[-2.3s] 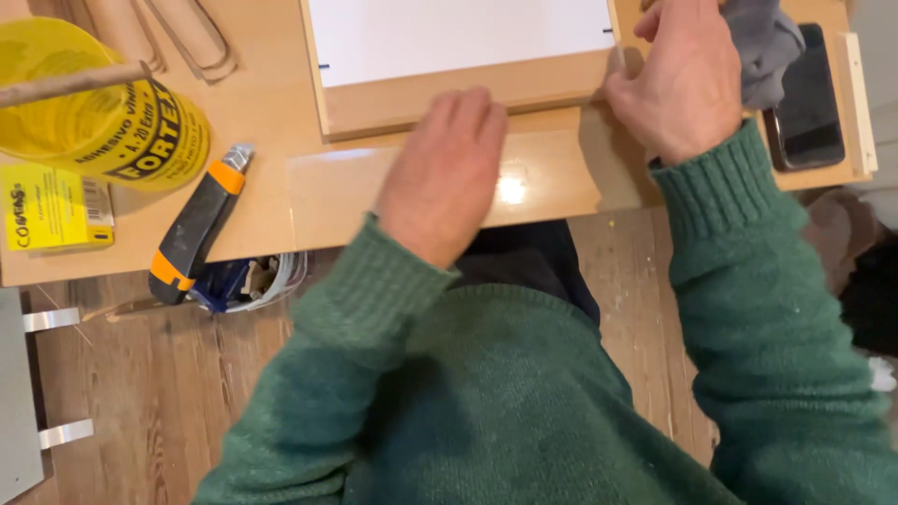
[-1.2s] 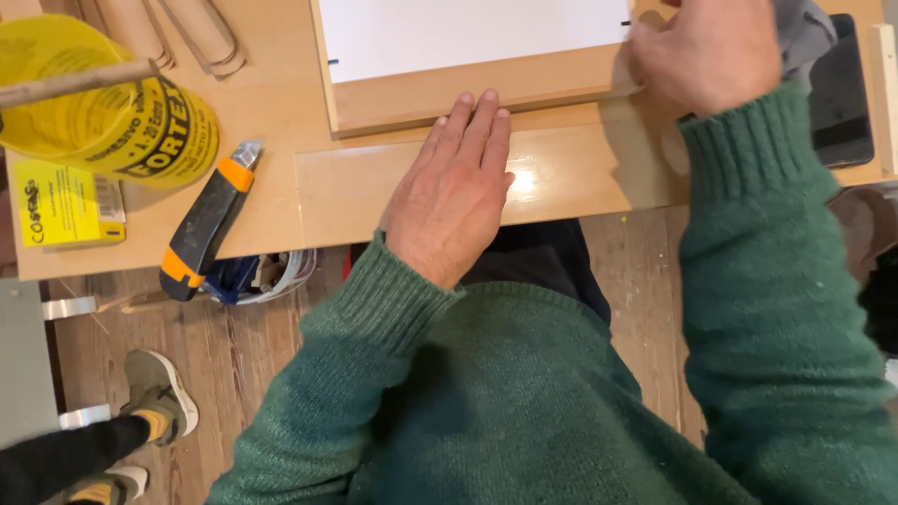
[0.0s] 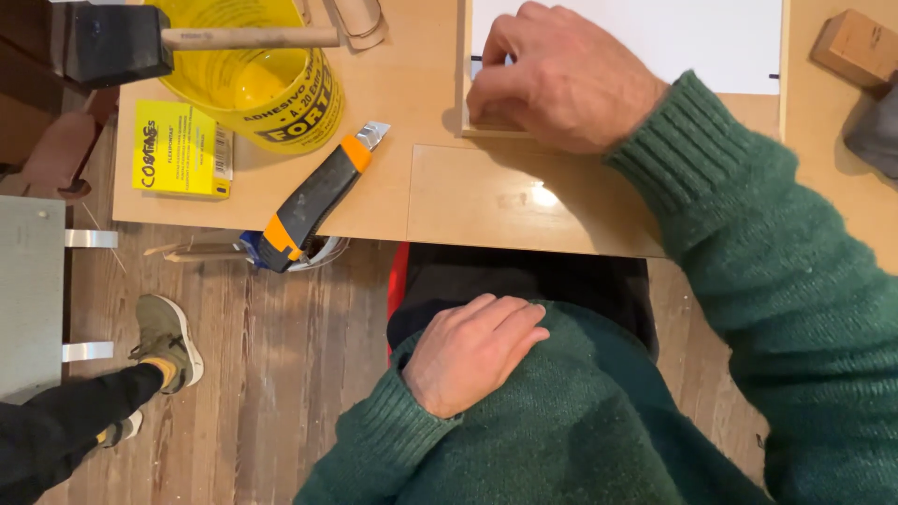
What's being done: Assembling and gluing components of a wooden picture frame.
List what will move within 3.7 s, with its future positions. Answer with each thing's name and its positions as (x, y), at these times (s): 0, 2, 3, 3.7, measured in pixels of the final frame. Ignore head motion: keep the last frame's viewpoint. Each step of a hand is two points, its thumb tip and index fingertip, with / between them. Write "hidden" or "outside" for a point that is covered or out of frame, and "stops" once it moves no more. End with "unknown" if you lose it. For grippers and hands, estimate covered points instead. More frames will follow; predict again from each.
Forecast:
wooden picture frame with white panel: (624, 42) (575, 36) (586, 17) (576, 29)
left hand: (540, 340)/(535, 315) (564, 131)/(530, 118) (506, 21)/outside (503, 36)/outside
right hand: (490, 113)/(489, 106) outside (676, 56)/outside (692, 94)/(736, 33)

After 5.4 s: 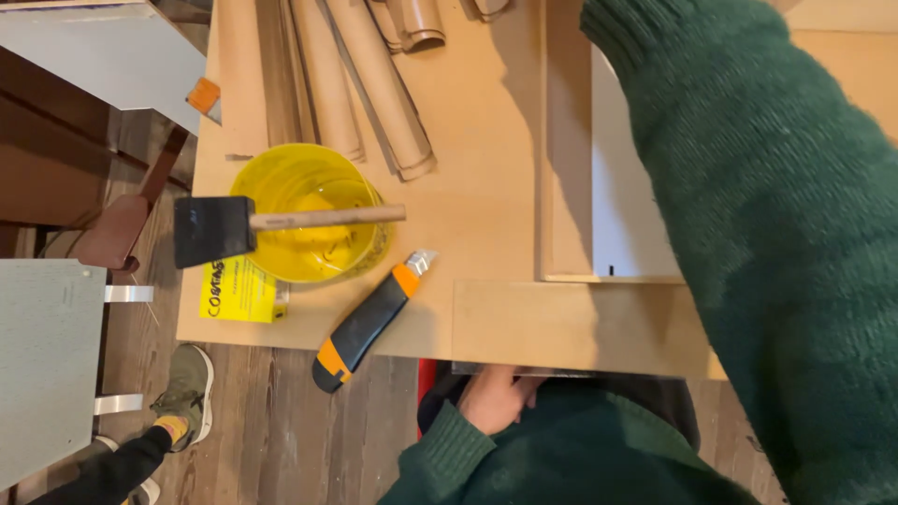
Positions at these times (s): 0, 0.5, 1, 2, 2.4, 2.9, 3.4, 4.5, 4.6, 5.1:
bunch of brown paper tape strips: hidden hidden hidden (597, 427) (628, 447) (654, 441) (659, 450) (690, 480) (686, 477) (679, 472)
left hand: (543, 371)/(546, 374) (541, 370)/(541, 370) (549, 396)/(549, 395) (612, 486)/(579, 399) (613, 454)/(641, 423) (633, 442)/(641, 412) (639, 445)/(648, 415) (654, 463)/(655, 434) (652, 458)/(653, 432) (637, 436)/(651, 422)

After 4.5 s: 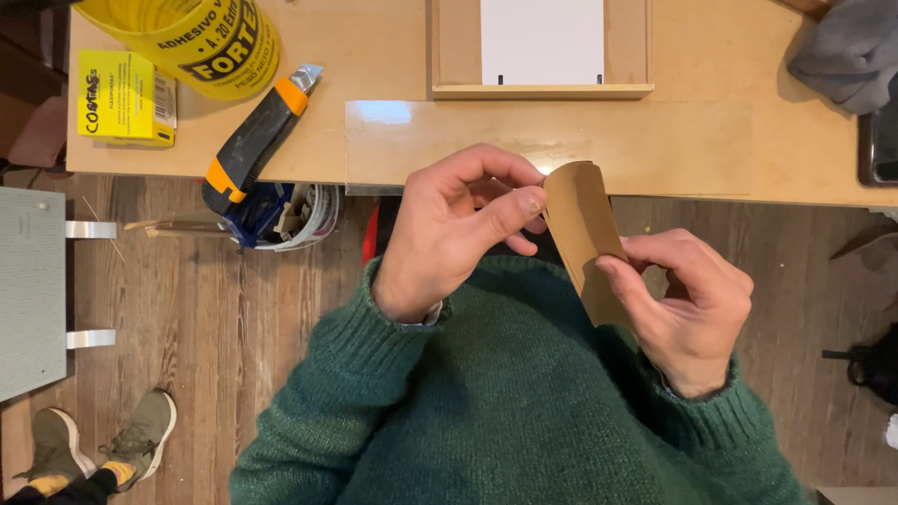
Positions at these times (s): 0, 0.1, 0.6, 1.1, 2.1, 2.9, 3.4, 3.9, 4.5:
bunch of brown paper tape strips: (585, 238) (583, 239) (581, 246) (580, 247) (584, 248) (567, 252) (511, 233) (514, 230) (553, 244)
brown paper tape strip: hidden hidden hidden hidden hidden hidden (622, 95) outside outside
left hand: (527, 193)/(538, 181) (528, 195)/(538, 183) (517, 181)/(539, 179) (514, 185)/(535, 192) (534, 198)/(548, 188) (554, 217)/(564, 208) (508, 196)/(510, 188) (504, 193)/(508, 191) (503, 193)/(514, 181)
right hand: (604, 259)/(624, 243) (605, 259)/(626, 244) (601, 264)/(613, 247) (600, 261)/(616, 246) (596, 266)/(615, 248) (591, 269)/(609, 247) (660, 121)/(666, 112) unknown

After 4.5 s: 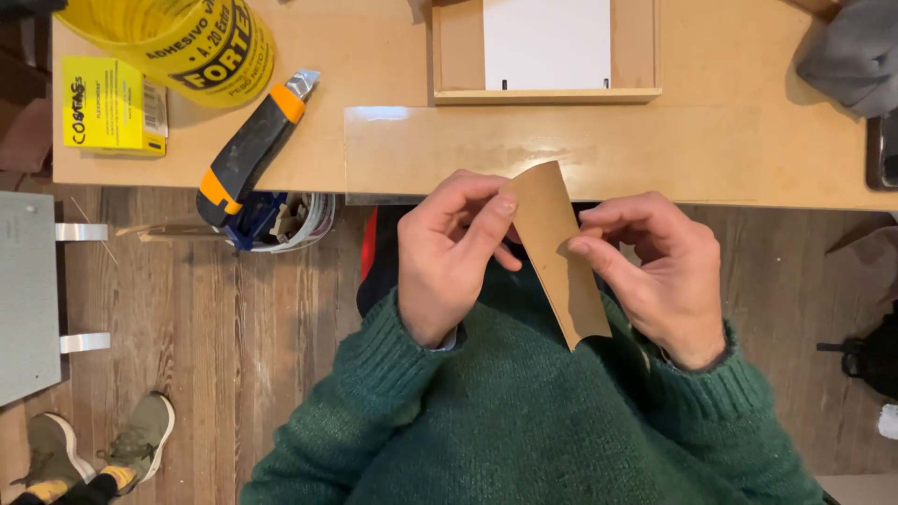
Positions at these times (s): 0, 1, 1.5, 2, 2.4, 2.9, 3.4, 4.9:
bunch of brown paper tape strips: (557, 252) (577, 258) (543, 236) (531, 278) hidden hidden hidden hidden
brown paper tape strip: hidden hidden (582, 253) (701, 32) outside outside (556, 0) (527, 168)
left hand: (506, 203)/(517, 190) (511, 212)/(527, 220) (552, 227)/(553, 215) (497, 264)/(476, 252) outside outside (482, 14)/(483, 4) (429, 175)/(435, 165)
right hand: (579, 242)/(590, 216) (592, 238)/(604, 218) (576, 247)/(582, 223) outside outside (698, 34)/(721, 20) (595, 22)/outside (612, 153)/(647, 98)

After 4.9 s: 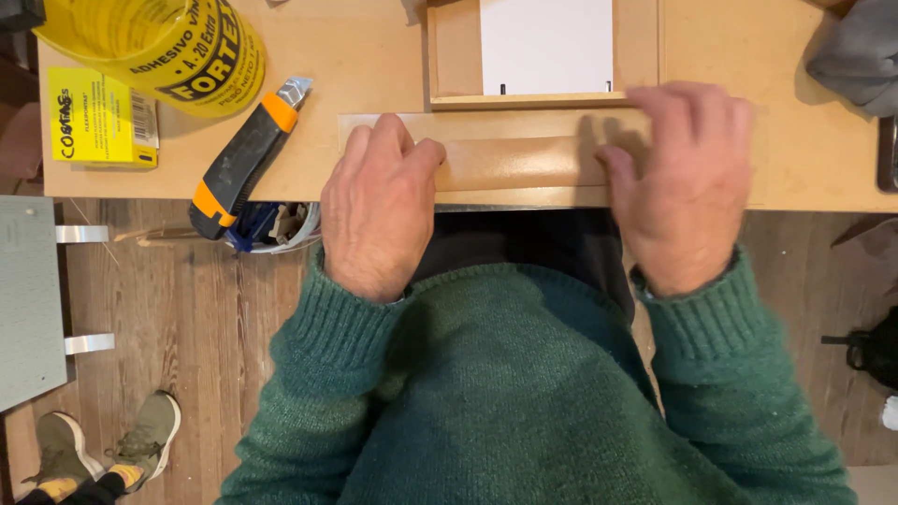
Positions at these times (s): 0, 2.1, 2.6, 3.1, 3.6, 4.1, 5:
black foam brush with wooden handle: (21, 14) hidden (107, 42) (331, 89) (532, 131) (508, 152) (568, 157)
black and orange utility knife: (247, 157) (247, 157) (247, 157) (247, 157) (253, 146) (356, 203) (352, 194)
yellow plastic adhesive tub: (157, 50) (95, 61) (130, 42) (138, 63) (154, 55) stops
left hand: (422, 172)/(428, 161) (125, 116)/(100, 85) (189, 138)/(178, 103) (158, 109)/(131, 75) (265, 186)/(229, 134) (345, 244)/(346, 189) (338, 236)/(356, 179)

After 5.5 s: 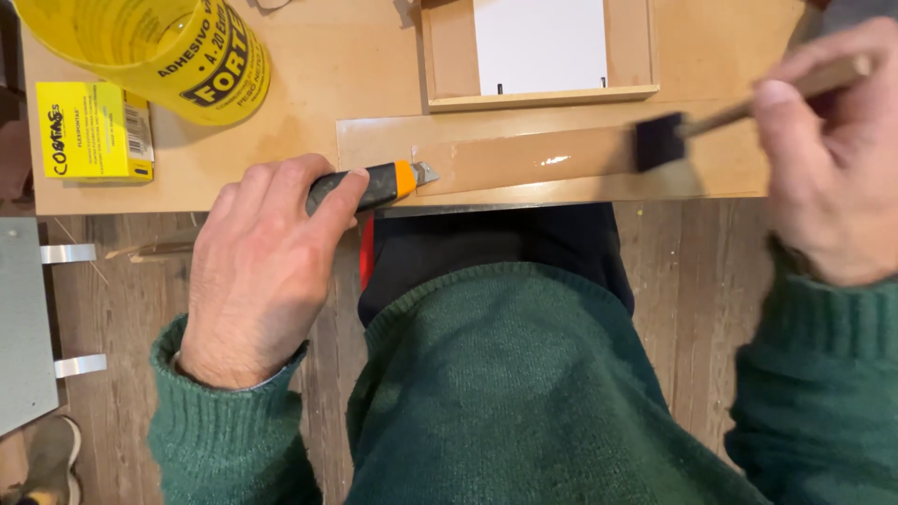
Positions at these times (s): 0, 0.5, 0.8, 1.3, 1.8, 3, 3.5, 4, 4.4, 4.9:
brown paper tape strip: (522, 160) (522, 160) (522, 160) (522, 160) (522, 160) (522, 160) (522, 160) (522, 160) (522, 160) (501, 170)
black foam brush with wooden handle: (737, 114) (739, 130) (790, 101) (605, 88) (372, 140) hidden hidden hidden outside outside
black and orange utility knife: (356, 188) (357, 193) (319, 185) (525, 225) (527, 216) (375, 179) (222, 142) (222, 132) (260, 133) (260, 133)
left hand: (337, 230)/(356, 175) (335, 229)/(352, 178) (315, 233)/(317, 176) (502, 270)/(521, 212) (520, 276)/(529, 216) (402, 230)/(372, 177) (255, 183)/(224, 138) (254, 185)/(237, 167) (294, 185)/(290, 171) (333, 193)/(329, 178)
right hand: (771, 96)/(782, 95) (782, 118)/(787, 113) (889, 120)/(866, 108) (680, 32)/(688, 27) (361, 159)/(395, 135) unknown

